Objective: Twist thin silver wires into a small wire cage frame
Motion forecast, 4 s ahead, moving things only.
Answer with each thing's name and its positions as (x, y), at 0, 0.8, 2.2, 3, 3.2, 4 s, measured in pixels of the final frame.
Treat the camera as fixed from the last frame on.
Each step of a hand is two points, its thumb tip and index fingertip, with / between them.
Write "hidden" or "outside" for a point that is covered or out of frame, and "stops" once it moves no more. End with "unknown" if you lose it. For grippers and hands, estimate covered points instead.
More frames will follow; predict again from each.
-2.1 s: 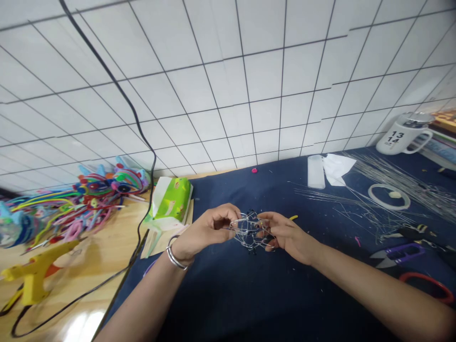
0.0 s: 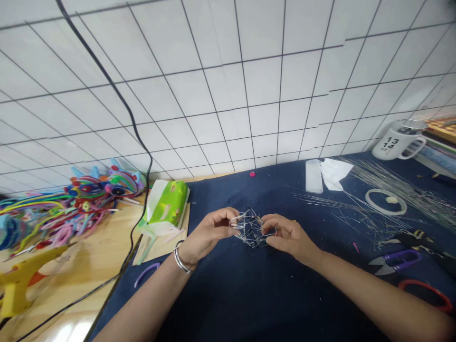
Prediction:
left hand: (238, 231)/(236, 226) (238, 236)/(237, 231) (236, 235)/(241, 234) (231, 235)/(234, 230) (233, 234)/(237, 228) (242, 235)/(243, 229)
right hand: (269, 241)/(265, 232) (270, 242)/(272, 240) (266, 231)/(274, 238) (264, 233)/(273, 235) (262, 243)/(266, 226) (267, 232)/(259, 214)

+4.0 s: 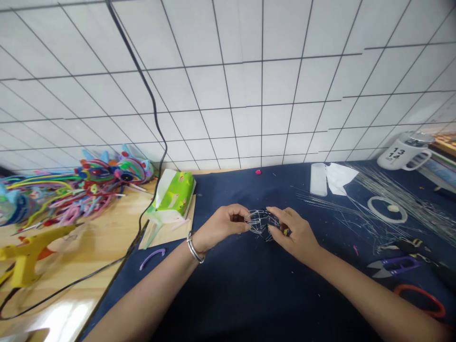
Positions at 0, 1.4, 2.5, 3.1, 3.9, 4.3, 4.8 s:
small silver wire cage: (261, 223) (266, 231) (270, 240) (270, 238) (267, 230) (264, 221) (263, 220)
left hand: (251, 228)/(251, 222) (255, 236)/(256, 232) (256, 245)/(263, 242) (260, 244)/(268, 236) (255, 233)/(257, 226) (252, 223)/(250, 219) (252, 223)/(250, 220)
right hand: (274, 227)/(268, 210) (273, 237)/(269, 225) (269, 251)/(264, 223) (271, 246)/(265, 223) (273, 258)/(270, 208) (273, 242)/(272, 205) (280, 228)/(275, 212)

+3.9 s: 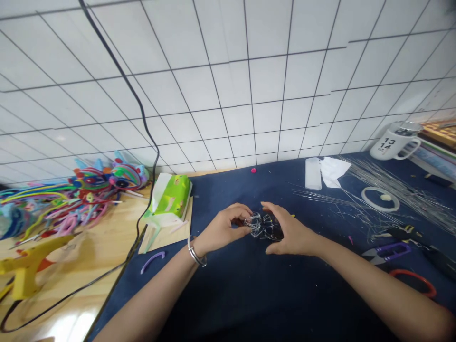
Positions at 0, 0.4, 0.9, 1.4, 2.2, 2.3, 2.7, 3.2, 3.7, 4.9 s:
small silver wire cage: (261, 226) (257, 217) (257, 216) (258, 220) (255, 210) (251, 201) (242, 196) (242, 199) stops
left hand: (250, 229)/(252, 223) (245, 220)/(244, 216) (246, 220)/(244, 217) (250, 222)/(250, 217) (249, 213)/(250, 201) (244, 202)/(245, 191) (234, 199)/(235, 191) stops
right hand: (268, 253)/(263, 204) (267, 237)/(266, 201) (273, 223)/(269, 208) (270, 225)/(267, 212) (265, 217)/(265, 203) (262, 205)/(261, 192) (250, 197)/(251, 188) (253, 200)/(254, 191) stops

